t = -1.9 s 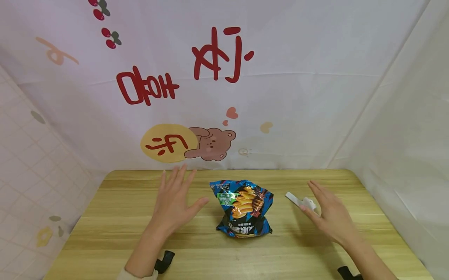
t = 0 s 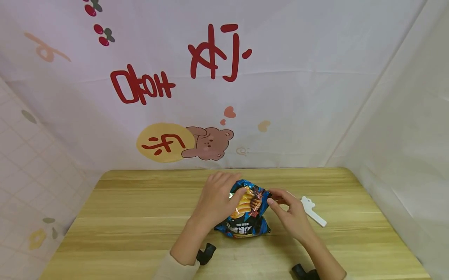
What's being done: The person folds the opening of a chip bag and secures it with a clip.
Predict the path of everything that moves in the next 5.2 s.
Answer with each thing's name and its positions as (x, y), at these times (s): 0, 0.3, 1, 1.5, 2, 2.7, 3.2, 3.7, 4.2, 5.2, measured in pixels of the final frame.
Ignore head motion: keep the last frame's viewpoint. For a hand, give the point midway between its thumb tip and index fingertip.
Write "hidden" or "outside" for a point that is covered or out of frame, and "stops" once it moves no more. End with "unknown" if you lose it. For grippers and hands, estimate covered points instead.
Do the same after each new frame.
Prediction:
left hand: (245, 183) (246, 184) (244, 187) (243, 188) (240, 187) (239, 190) (239, 192) (244, 193) (245, 190) (242, 190)

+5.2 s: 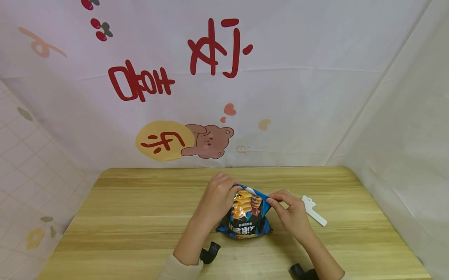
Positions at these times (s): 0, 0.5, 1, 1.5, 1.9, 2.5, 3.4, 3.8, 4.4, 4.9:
white bag clip: (308, 207) (308, 207) (308, 207) (308, 207) (308, 207) (303, 204) (304, 200) (303, 197) (294, 201) (290, 202)
right hand: (268, 201) (270, 202) (290, 192) (300, 195) (303, 195) (305, 204) (308, 197) (308, 195) (302, 201) (296, 201)

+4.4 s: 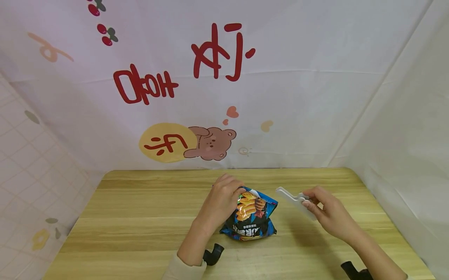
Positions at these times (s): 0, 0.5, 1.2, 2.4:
white bag clip: (298, 203) (293, 204) (282, 203) (268, 198)
right hand: (305, 202) (298, 203) (288, 201) (274, 197)

